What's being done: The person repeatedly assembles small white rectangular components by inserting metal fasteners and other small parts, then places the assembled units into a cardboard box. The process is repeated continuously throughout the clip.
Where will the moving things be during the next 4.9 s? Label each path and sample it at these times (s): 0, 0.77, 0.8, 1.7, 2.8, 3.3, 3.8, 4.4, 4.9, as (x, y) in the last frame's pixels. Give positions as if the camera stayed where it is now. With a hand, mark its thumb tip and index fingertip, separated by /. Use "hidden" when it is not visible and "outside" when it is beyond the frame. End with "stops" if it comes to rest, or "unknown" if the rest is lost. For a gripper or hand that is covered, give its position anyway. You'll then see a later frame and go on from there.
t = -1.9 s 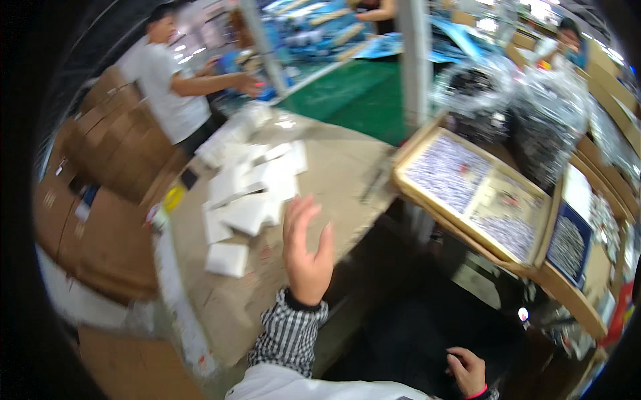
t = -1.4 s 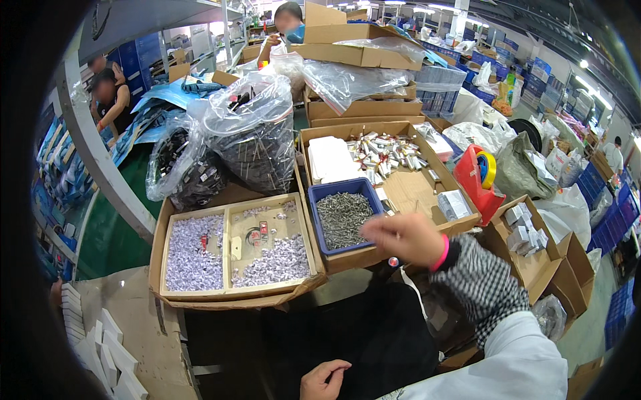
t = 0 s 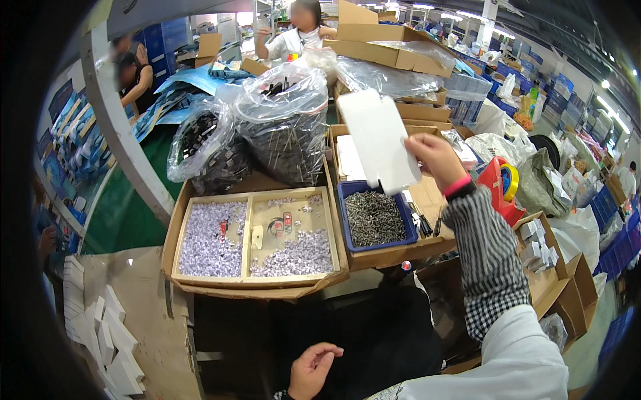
small white cardboard box: (379, 140) (345, 349) (346, 348) (343, 347) (358, 364) (364, 370) (363, 369) (367, 372) (371, 362)
left hand: (334, 355)/(335, 346) (364, 357)/(310, 326) (365, 358)/(315, 326) (366, 361)/(325, 335) (346, 376)/(330, 355) (351, 380)/(345, 366) (345, 371)/(338, 353) (355, 377)/(353, 367) (378, 366)/(351, 340)
right hand: (409, 140)/(404, 149) (373, 344)/(361, 328) (371, 344)/(359, 328) (374, 364)/(358, 332) (375, 364)/(374, 339) (383, 364)/(377, 354) (380, 362)/(368, 344) (385, 365)/(381, 359) (377, 351)/(368, 336)

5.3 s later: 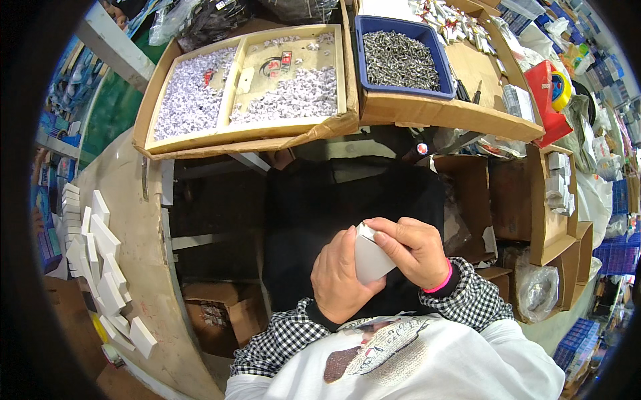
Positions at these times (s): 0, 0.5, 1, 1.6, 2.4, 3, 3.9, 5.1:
small white cardboard box: (372, 256) (367, 255) (362, 277) (370, 284) (361, 281) (348, 265) (352, 267) (347, 257)
left hand: (376, 272)/(353, 228) (375, 269)/(347, 227) (357, 272)/(348, 245) (364, 287)/(359, 259) (358, 278)/(353, 261) (329, 248)/(325, 232) (336, 249)/(331, 234) (344, 238)/(337, 224)
right hand: (379, 237)/(371, 220) (373, 252)/(363, 228) (373, 261)/(368, 238) (395, 261)/(382, 256) (378, 271)/(370, 256) (527, 152)/(522, 147) (576, 114)/(566, 117) (549, 147)/(544, 135)

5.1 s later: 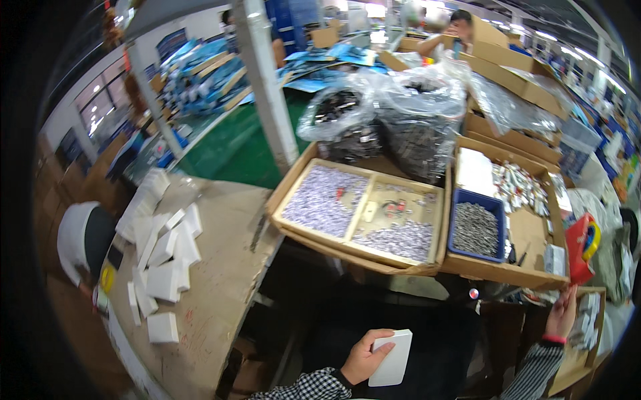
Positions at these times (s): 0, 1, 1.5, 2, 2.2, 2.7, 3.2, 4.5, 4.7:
small white cardboard box: (391, 358) (383, 360) (387, 361) (400, 362) (396, 358) (397, 356) (398, 356) (394, 365) (401, 367)
piece of clear tape: hidden (392, 355) (397, 352) (425, 336) (417, 343) (407, 354) (406, 355) (399, 367) hidden
left hand: (394, 345)/(393, 334) (383, 364)/(378, 337) (386, 365)/(386, 343) (393, 371)/(396, 349) (390, 367)/(393, 345) (392, 367)/(395, 346) (395, 366)/(398, 343) (396, 371)/(386, 349) (401, 377)/(395, 354)
right hand: (575, 291)/(574, 281) (396, 352)/(402, 336) (405, 348)/(406, 337) (440, 338)/(443, 330) (426, 346)/(425, 337) (416, 358)/(416, 349) (415, 359)/(413, 350) (402, 383)/(413, 357) (419, 368)/(418, 351)

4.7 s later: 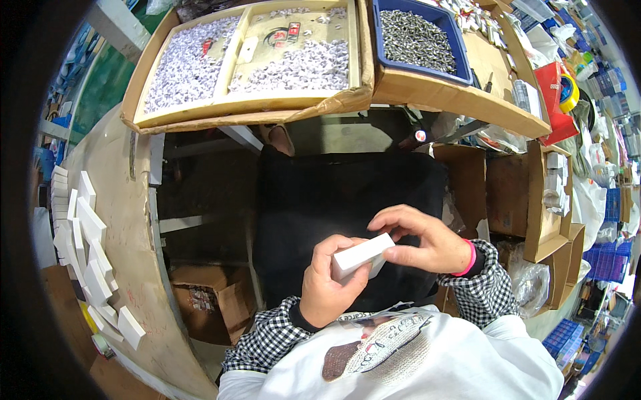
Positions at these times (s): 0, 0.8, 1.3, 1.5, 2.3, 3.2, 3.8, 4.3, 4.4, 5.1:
small white cardboard box: (363, 257) (348, 264) (365, 239) (383, 262) (365, 241) (355, 226) (351, 217) (350, 217) (354, 218) (355, 237)
folded printed paper leaflet: (527, 98) (527, 98) (527, 98) (527, 98) (522, 101) (507, 49) (491, 53) (493, 55) (465, 87) (355, 209)
left hand: (368, 268)/(348, 240) (324, 225)/(326, 234) (329, 218)/(327, 193) (361, 299)/(378, 230) (347, 257)/(377, 234) (338, 241)/(369, 223) (331, 231)/(365, 216) (311, 216)/(371, 208) (313, 215)/(377, 209) (317, 250)/(377, 219)
right hand: (387, 256)/(377, 228) (355, 235)/(340, 217) (372, 204)/(363, 191) (372, 222)/(361, 211) (530, 94)/(522, 82) (508, 51)/(504, 42) (491, 52)/(487, 41) (499, 60)/(493, 45) (474, 96)/(467, 73) (391, 210)/(369, 181)

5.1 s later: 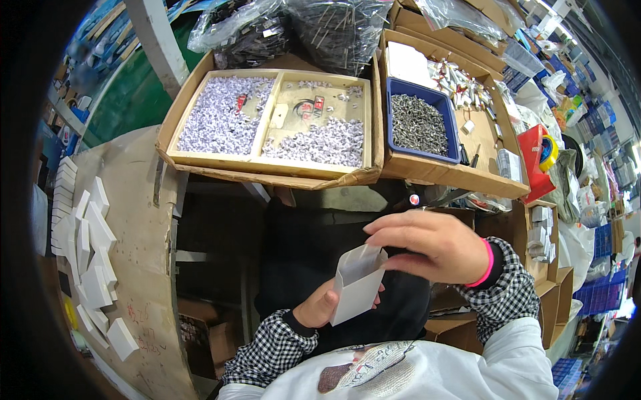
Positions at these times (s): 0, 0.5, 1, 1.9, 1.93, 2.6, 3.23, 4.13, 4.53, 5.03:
small white cardboard box: (358, 285) (333, 283) (344, 276) (364, 282) (366, 283) (352, 290) (342, 281) (319, 266) (289, 256) (328, 267)
small black screwdriver: (476, 157) (476, 157) (470, 171) (452, 214) (445, 233) hidden hidden hidden hidden hidden
left hand: (328, 293)/(375, 272) (304, 290)/(354, 270) (313, 283)/(362, 274) (338, 313)/(374, 264) (339, 313)/(374, 264) (331, 319)/(368, 265) (317, 302)/(358, 262) (290, 283)/(334, 249) (259, 276)/(312, 239) (292, 285)/(352, 246)
right hand: (391, 263)/(377, 241) (480, 142)/(481, 141) (471, 143)/(476, 147) (458, 219)/(453, 191) (445, 240)/(440, 210) (367, 292)/(366, 274) (342, 108)/(342, 105) (256, 98)/(257, 96) (254, 129)/(253, 124) (342, 222)/(337, 210)

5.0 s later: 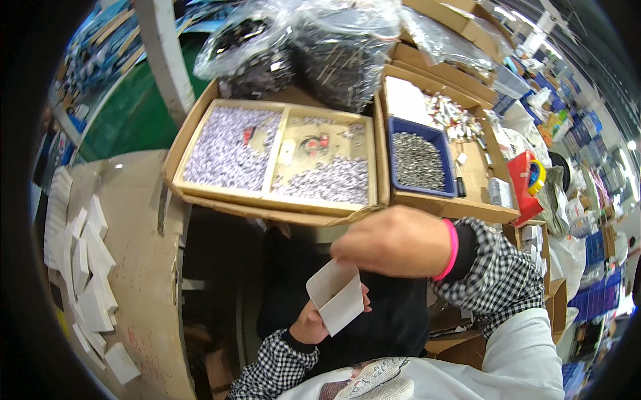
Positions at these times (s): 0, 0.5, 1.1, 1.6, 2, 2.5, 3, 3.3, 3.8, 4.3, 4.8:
small white cardboard box: (337, 297) (349, 303) (350, 302) (353, 301) (358, 308) (356, 321) (353, 335) (356, 340) (362, 341) (371, 349) (369, 353)
left hand: (305, 315)/(357, 276) (323, 323)/(365, 286) (324, 323)/(365, 286) (327, 320)/(369, 284) (328, 323)/(375, 289) (342, 319)/(333, 297) (332, 327)/(334, 322) (336, 329)/(332, 310) (350, 337)/(352, 319) (365, 345)/(361, 317) (365, 353)/(365, 326)
right hand: (354, 256)/(349, 246) (412, 165)/(410, 159) (411, 165)/(410, 162) (415, 194)/(415, 187) (381, 285)/(376, 272) (372, 312)/(375, 298) (369, 327)/(366, 312) (371, 330)/(367, 318) (377, 334)/(366, 319) (378, 333)/(375, 325) (378, 338)/(375, 330)

